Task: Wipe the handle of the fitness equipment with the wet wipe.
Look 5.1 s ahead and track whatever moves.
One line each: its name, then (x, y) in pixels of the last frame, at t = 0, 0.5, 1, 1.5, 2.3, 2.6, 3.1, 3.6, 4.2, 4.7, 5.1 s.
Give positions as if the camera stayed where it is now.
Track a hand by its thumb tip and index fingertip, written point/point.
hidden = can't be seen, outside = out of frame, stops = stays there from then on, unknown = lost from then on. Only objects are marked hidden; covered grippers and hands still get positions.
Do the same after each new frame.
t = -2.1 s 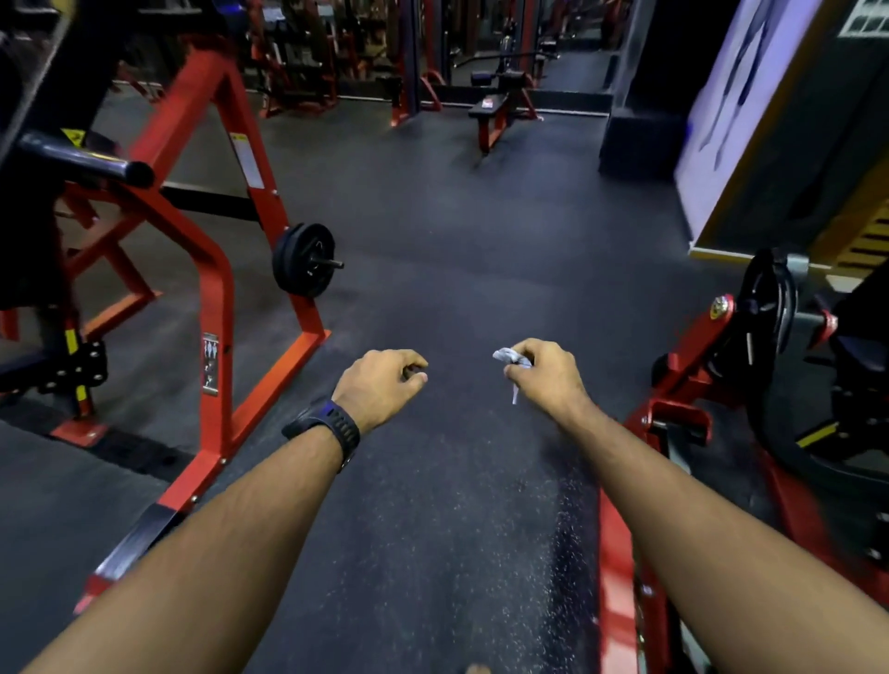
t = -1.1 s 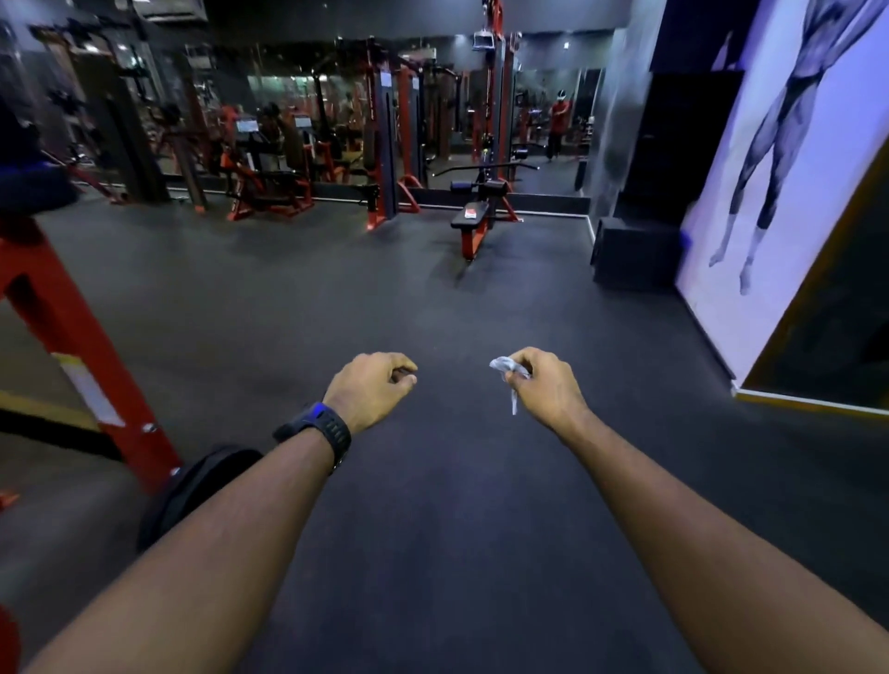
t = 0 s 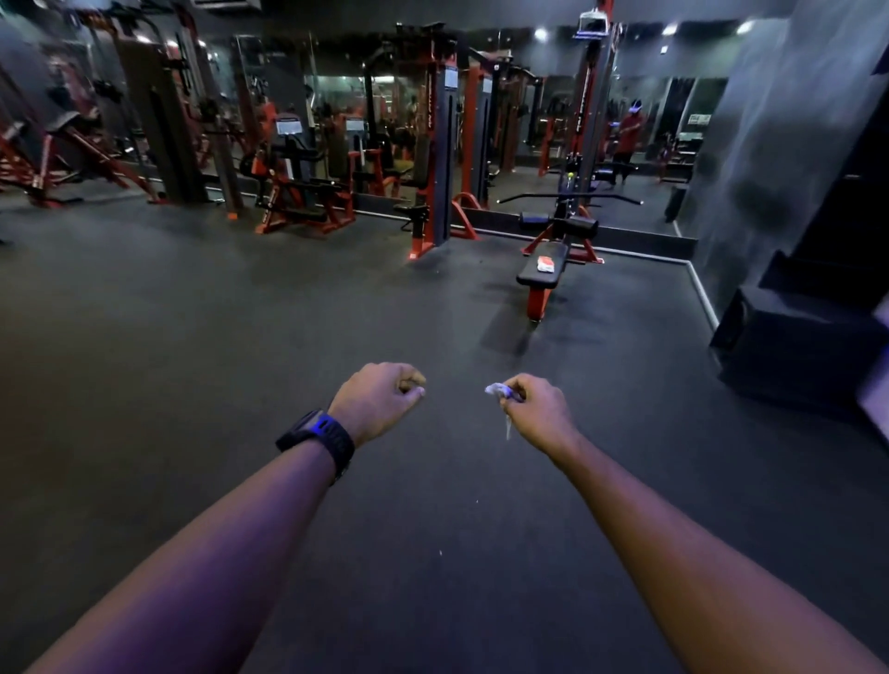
white wet wipe: (501, 392) (502, 257) (490, 210) (496, 192) (496, 174) (502, 176) (508, 186) (505, 196) (502, 188) stops
left hand: (421, 389)/(423, 388) (456, 253)/(456, 254) (452, 208)/(452, 210) (468, 190)/(469, 192) (477, 172)/(478, 173) (486, 175)/(486, 176) (497, 185)/(497, 186) (498, 203)/(500, 202) (499, 193)/(501, 190) stops
right hand: (506, 393)/(501, 398) (504, 254)/(501, 256) (492, 211)/(489, 213) (495, 191)/(496, 193) (496, 172)/(496, 174) (502, 174)/(502, 177) (508, 186)/(507, 186) (506, 197)/(505, 196) (502, 188)/(502, 188) stops

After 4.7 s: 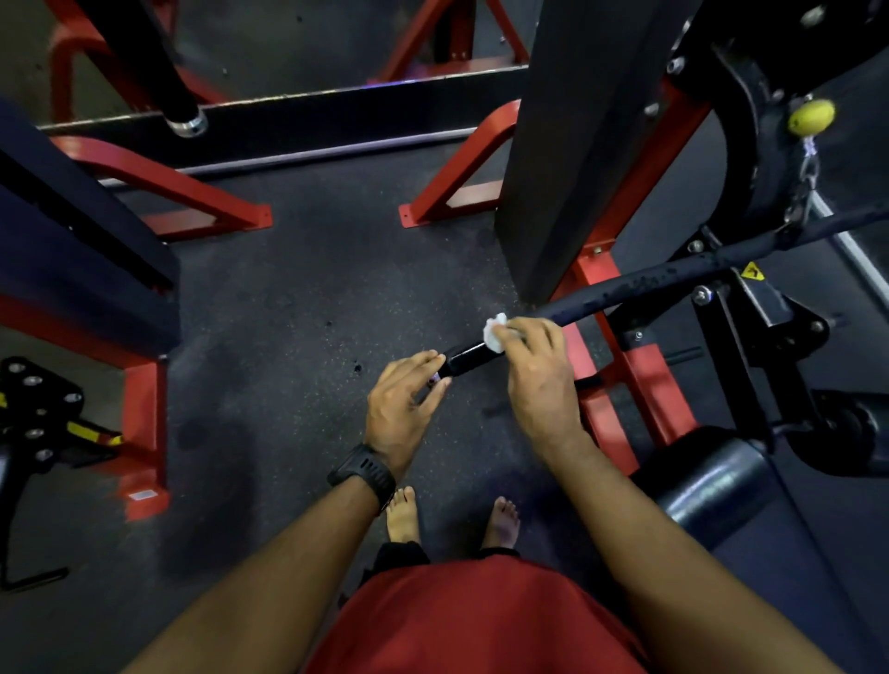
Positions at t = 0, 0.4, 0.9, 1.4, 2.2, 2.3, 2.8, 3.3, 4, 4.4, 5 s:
white wet wipe: (496, 332) (455, 349) (493, 351) (533, 352) (505, 346) (489, 334) (492, 318) (538, 317) (543, 311) (527, 322) (567, 333)
left hand: (439, 382)/(437, 357) (441, 389)/(439, 363) (445, 396)/(442, 372) (443, 384)/(442, 360) (440, 373)/(440, 347) (440, 373)/(439, 348) (441, 367)/(443, 337) (481, 383)/(476, 349) (493, 373)/(487, 345) (494, 373)/(490, 349) (491, 363)/(489, 338)
right hand: (498, 362)/(490, 333) (481, 367)/(468, 349) (496, 359)/(492, 355) (519, 358)/(526, 353) (495, 347)/(499, 346) (488, 347)/(486, 343) (516, 324)/(506, 308) (534, 332)/(530, 325) (546, 323)/(541, 313) (549, 330)/(538, 318) (551, 338)/(559, 325)

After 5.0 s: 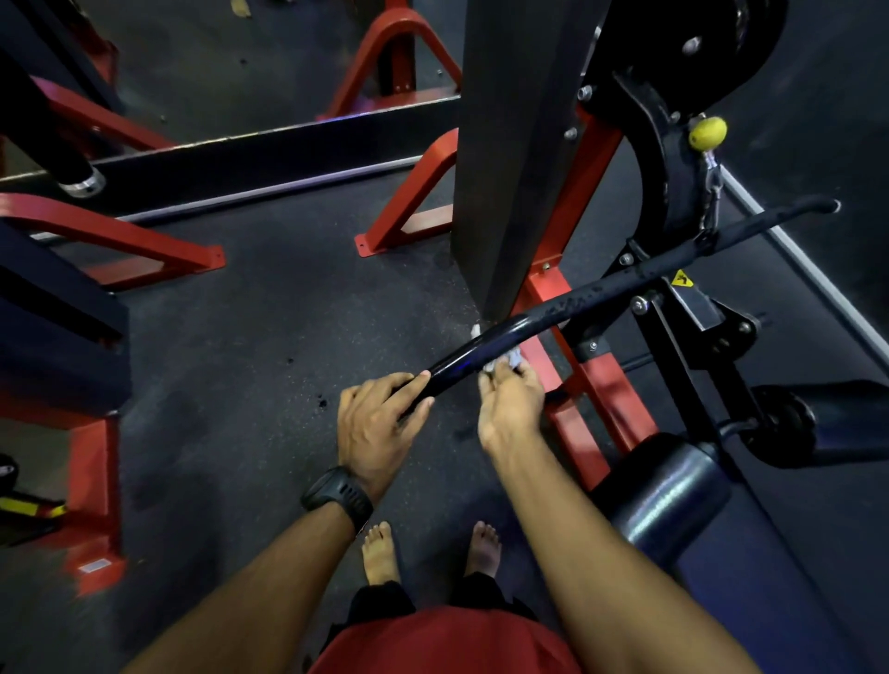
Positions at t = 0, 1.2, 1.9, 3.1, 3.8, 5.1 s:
white wet wipe: (501, 359) (461, 371) (490, 319) (497, 324) (532, 346) (479, 331)
left hand: (425, 397)/(423, 371) (426, 391)/(423, 368) (427, 395)/(424, 373) (466, 385)/(458, 357) (466, 380)/(458, 352) (463, 364)/(453, 341)
right hand: (487, 364)/(493, 351) (489, 374)/(479, 364) (496, 325)/(484, 325) (517, 343)/(500, 328) (519, 354)/(527, 346) (493, 348)/(485, 327)

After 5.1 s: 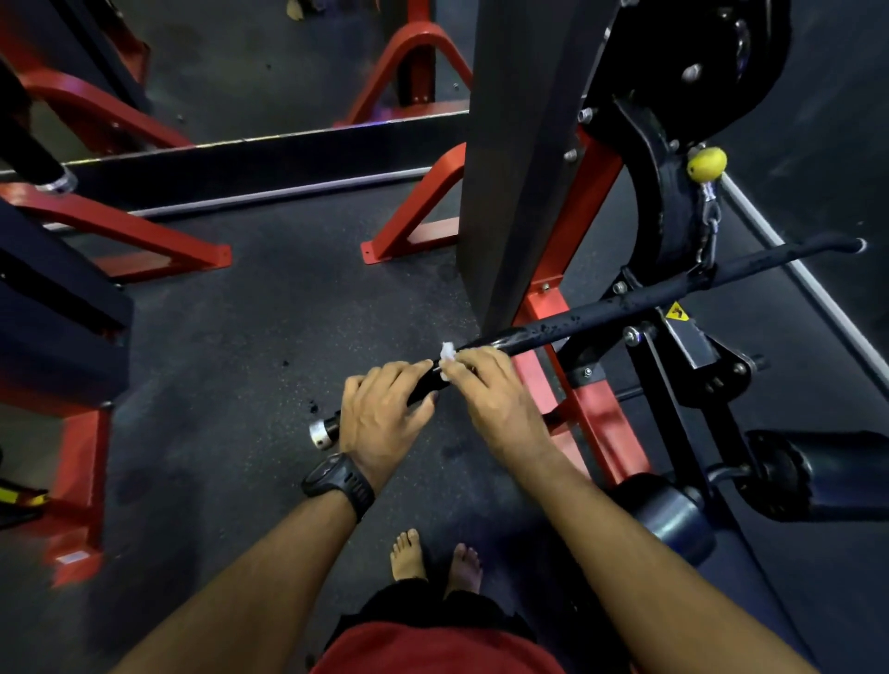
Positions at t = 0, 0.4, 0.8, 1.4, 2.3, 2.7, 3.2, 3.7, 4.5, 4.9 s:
white wet wipe: (449, 357) (501, 317) (506, 321) (512, 322) (499, 366) (494, 371) (503, 327) (505, 327) (503, 336) (571, 306)
left hand: (428, 391)/(422, 365) (428, 379)/(420, 354) (439, 385)/(429, 357) (444, 383)/(435, 354) (455, 378)/(445, 355) (458, 382)/(449, 358) (468, 372)/(457, 351) (473, 375)/(462, 354) (479, 377)/(467, 360) (486, 371)/(476, 353)
right hand: (461, 376)/(455, 354) (504, 335)/(495, 318) (518, 335)/(504, 326) (533, 327)/(517, 317) (499, 364)/(502, 357) (480, 377)/(481, 366) (519, 342)/(509, 330) (547, 340)/(523, 330) (535, 334)/(514, 339) (575, 328)/(554, 313)

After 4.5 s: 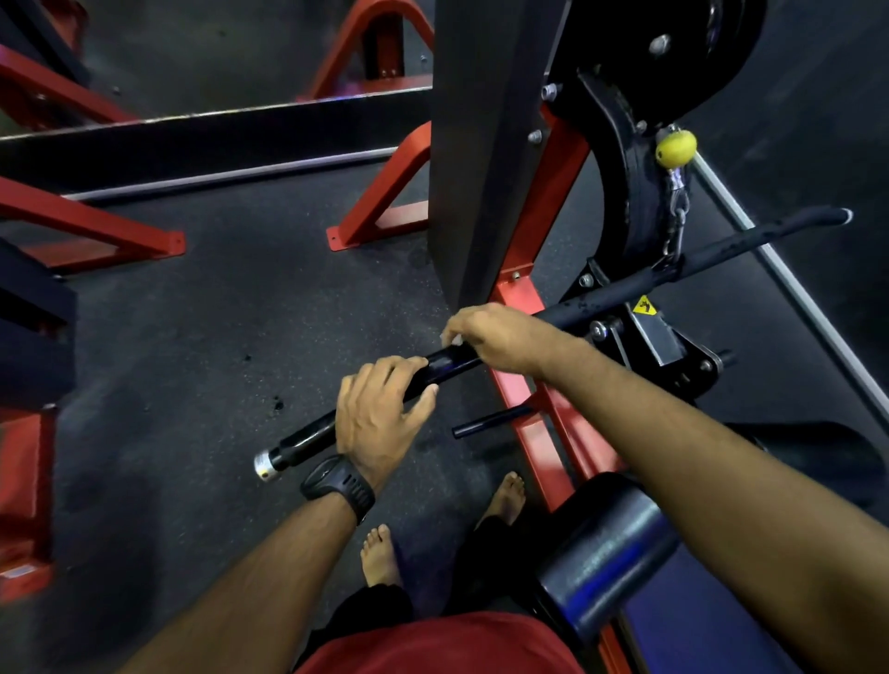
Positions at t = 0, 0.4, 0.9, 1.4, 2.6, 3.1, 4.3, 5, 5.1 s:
white wet wipe: (457, 338) (530, 304) (510, 340) (515, 358) (494, 324) (503, 330) (542, 324) (548, 342) (518, 353)
left hand: (428, 386)/(417, 366) (436, 379)/(427, 358) (448, 378)/(439, 358) (447, 381)/(441, 358) (456, 373)/(449, 354) (462, 374)/(453, 358) (474, 373)/(466, 358) (468, 368)/(460, 352) (467, 366)/(459, 350)
right hand: (491, 336)/(469, 341) (534, 329)/(512, 312) (508, 359)/(496, 340) (499, 363)/(493, 351) (510, 332)/(502, 321) (522, 337)/(502, 328) (542, 338)/(525, 326) (522, 350)/(532, 337) (516, 349)/(525, 337)

